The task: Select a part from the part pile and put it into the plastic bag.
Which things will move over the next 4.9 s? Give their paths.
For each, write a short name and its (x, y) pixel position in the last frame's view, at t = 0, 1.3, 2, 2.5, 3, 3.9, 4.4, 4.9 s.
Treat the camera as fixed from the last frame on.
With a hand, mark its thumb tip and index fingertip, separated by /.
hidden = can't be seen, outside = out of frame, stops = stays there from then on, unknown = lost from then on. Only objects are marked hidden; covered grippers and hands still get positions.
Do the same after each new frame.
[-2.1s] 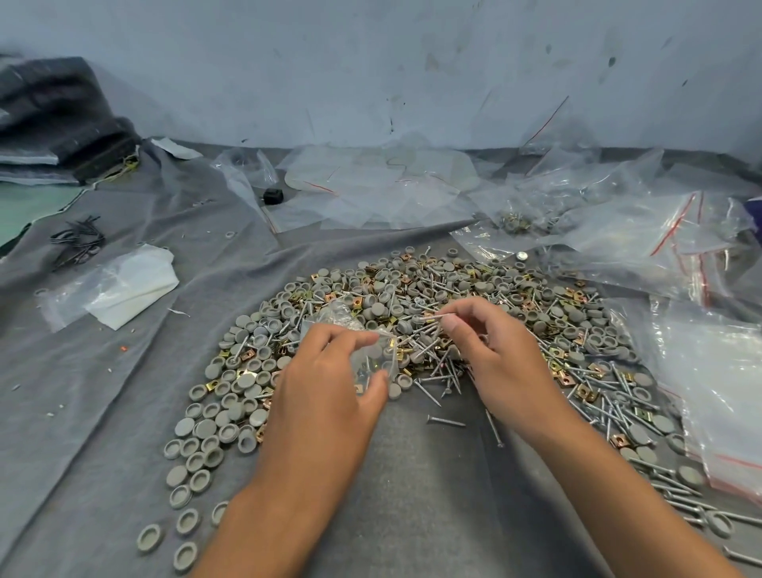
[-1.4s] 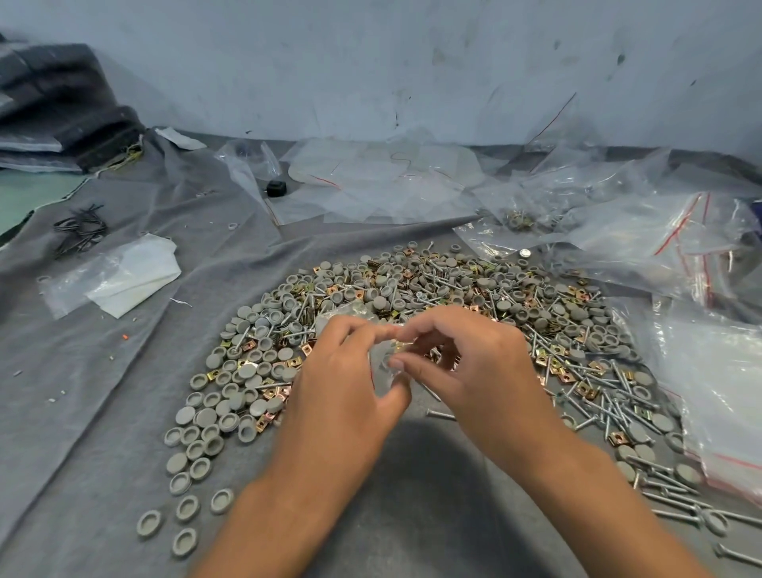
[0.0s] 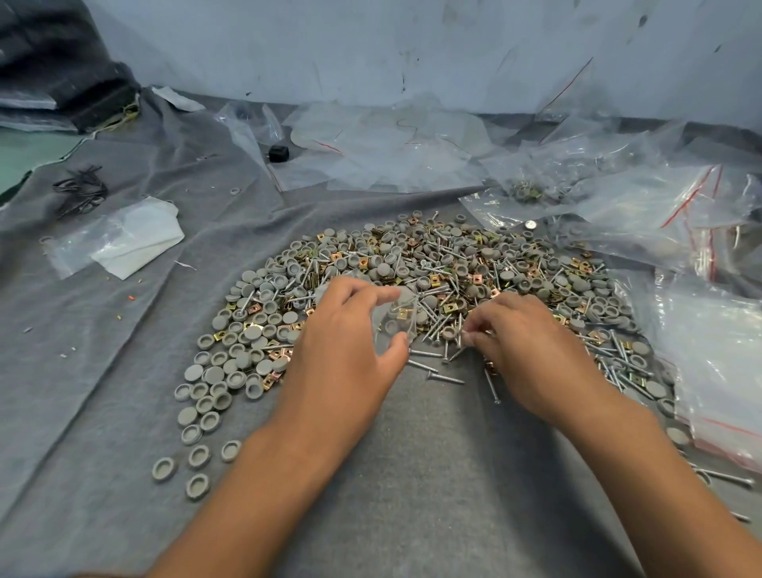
clear zip bag with parts: (393, 319) (396, 319) (396, 320) (396, 329) (394, 318) (357, 287) (398, 315) (406, 319)
silver screw: (445, 378) (445, 378) (443, 369) (409, 338) hidden hidden hidden hidden
gray plastic cap: hidden hidden hidden hidden hidden hidden (462, 287) (428, 282)
left hand: (410, 332)/(404, 284) (412, 336)/(409, 284) (411, 335)/(407, 282) (417, 345)/(413, 293) (411, 336)/(404, 279) (371, 291)/(367, 245) (404, 326)/(406, 275) (424, 333)/(420, 278)
right hand: (458, 331)/(461, 334) (432, 361)/(450, 338) (443, 368)/(445, 365) (415, 334)/(405, 305) (418, 361)/(420, 342) (459, 318)/(458, 307) (468, 276)/(452, 281) (435, 289)/(427, 274)

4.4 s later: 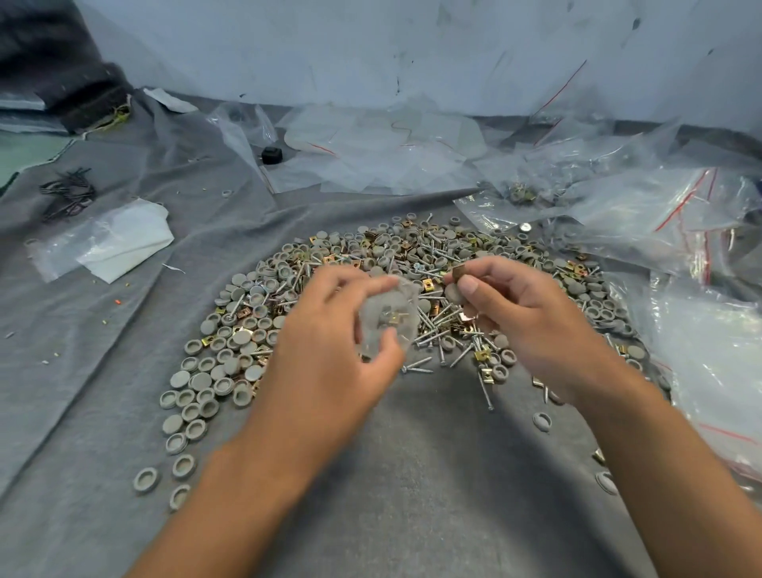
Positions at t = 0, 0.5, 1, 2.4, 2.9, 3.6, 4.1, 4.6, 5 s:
gray plastic cap: (454, 291) (417, 286) hidden hidden hidden hidden hidden hidden hidden
gray plastic cap: hidden hidden hidden hidden hidden (491, 331) (408, 309) hidden hidden
left hand: (394, 331)/(396, 278) (414, 337)/(410, 282) (407, 335)/(403, 277) (410, 344)/(407, 283) (411, 347)/(408, 284) (412, 343)/(409, 281) (416, 346)/(417, 284) (403, 344)/(403, 280) (411, 347)/(411, 284)
right hand: (459, 280)/(443, 284) (425, 292)/(417, 277) (486, 366)/(499, 359) (452, 289)/(457, 274) (496, 360)/(498, 336) (483, 328)/(481, 328) (412, 319)/(416, 305) (516, 301)/(510, 290) (495, 333)/(498, 329)

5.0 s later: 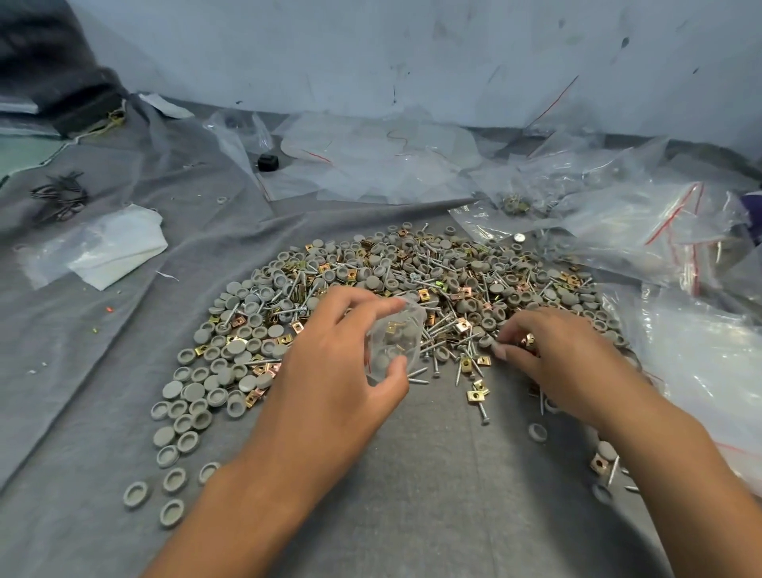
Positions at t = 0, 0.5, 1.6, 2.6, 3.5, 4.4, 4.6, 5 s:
square brass nut: (476, 396) (476, 396) hidden hidden (402, 328) hidden hidden hidden
left hand: (407, 360)/(407, 297) (409, 363)/(409, 299) (411, 365)/(412, 302) (409, 361)/(408, 299) (416, 367)/(414, 305) (404, 362)/(401, 297) (397, 364)/(398, 299) (408, 383)/(406, 307)
right hand: (489, 345)/(493, 341) (438, 315)/(444, 303) (466, 383)/(475, 372) (456, 389)/(459, 385) (416, 324)/(421, 316) (476, 369)/(469, 356) (475, 366)/(481, 360) (472, 358)/(473, 346)

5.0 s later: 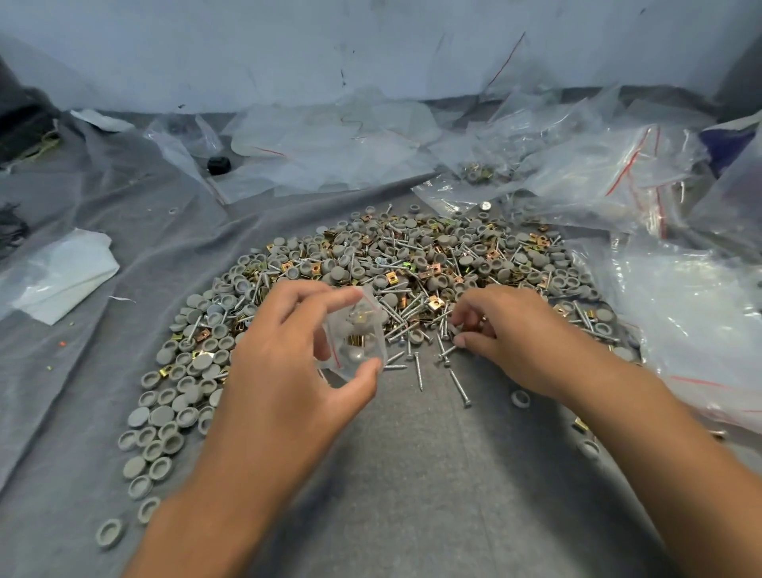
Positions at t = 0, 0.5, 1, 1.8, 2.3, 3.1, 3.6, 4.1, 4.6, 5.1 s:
clear zip bag with parts: (356, 337) (358, 341) (359, 342) (356, 356) (368, 336) (368, 335) (368, 333) (359, 337) (360, 332) (365, 339)
left hand: (379, 372)/(366, 293) (384, 374)/(370, 295) (382, 369)/(368, 295) (377, 376)/(382, 310) (375, 358)/(379, 293) (383, 359)/(381, 291) (380, 356)/(380, 289) (378, 348)/(375, 288) (379, 333)/(376, 320) (373, 325)/(370, 328)
right hand: (450, 335)/(450, 323) (464, 312)/(452, 315) (381, 320)/(378, 315) (365, 376)/(356, 373) (449, 344)/(451, 335) (463, 312)/(450, 313) (431, 315)/(435, 308) (384, 332)/(361, 317) (381, 336)/(377, 306) (382, 330)/(369, 305)

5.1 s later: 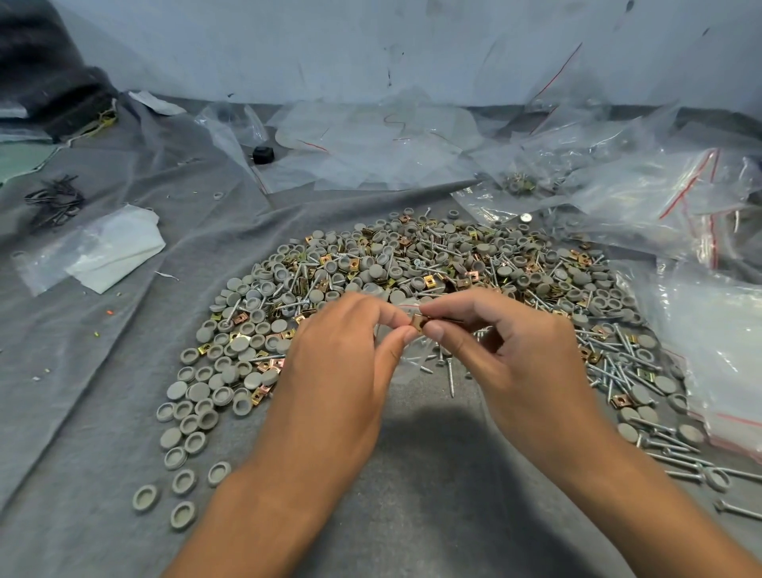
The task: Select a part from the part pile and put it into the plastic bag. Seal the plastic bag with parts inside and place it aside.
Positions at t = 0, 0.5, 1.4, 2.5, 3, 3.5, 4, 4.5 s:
clear zip bag with parts: (408, 340) (411, 331) (416, 331) (441, 361) (426, 367) (433, 362) (441, 365) (431, 352)
left hand: (419, 326)/(413, 329) (386, 313)/(406, 299) (415, 318)/(411, 276) (432, 314)/(393, 263) (402, 304)/(355, 273) (424, 313)/(379, 271) (439, 322)/(396, 277) (415, 309)/(353, 288)
right hand: (427, 332)/(416, 306) (454, 295)/(468, 282) (478, 282)/(466, 273) (488, 295)/(473, 300) (466, 308)/(457, 298) (457, 315)/(452, 308) (444, 333)/(477, 292) (486, 307)/(525, 262)

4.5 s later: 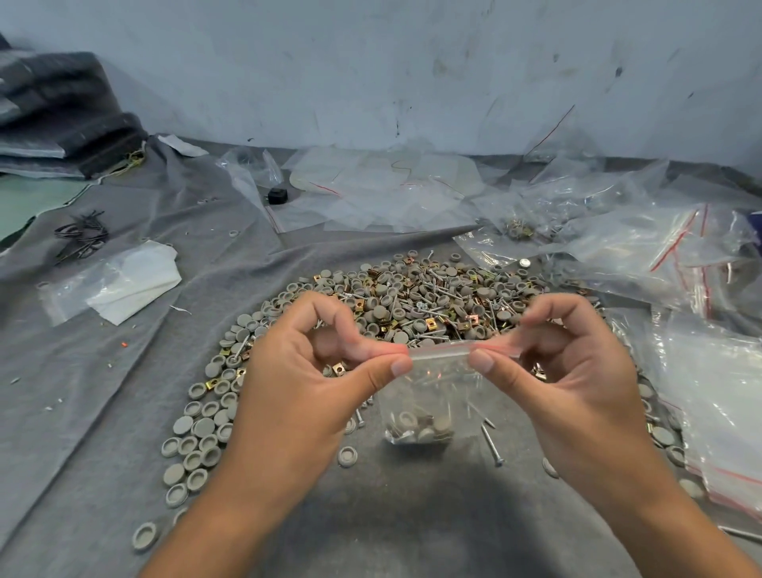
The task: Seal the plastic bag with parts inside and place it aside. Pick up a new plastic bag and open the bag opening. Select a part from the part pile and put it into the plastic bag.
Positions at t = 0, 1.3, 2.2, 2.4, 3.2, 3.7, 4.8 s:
clear zip bag with parts: (431, 396) (505, 272) (558, 218) stops
empty clear zip bag: hidden hidden outside outside (530, 438) (414, 364) (399, 352)
left hand: (415, 360)/(358, 338) (352, 311)/(308, 296) (405, 348)/(373, 313) (410, 350)/(379, 315) (466, 374)/(452, 364) (336, 313)/(314, 295) (408, 413)/(428, 365)
right hand: (481, 360)/(517, 318) (540, 196)/(531, 194) (711, 390)/(734, 369) (722, 371)/(745, 370) (491, 320)/(473, 323) (466, 394)/(465, 325) (419, 419)/(434, 357)

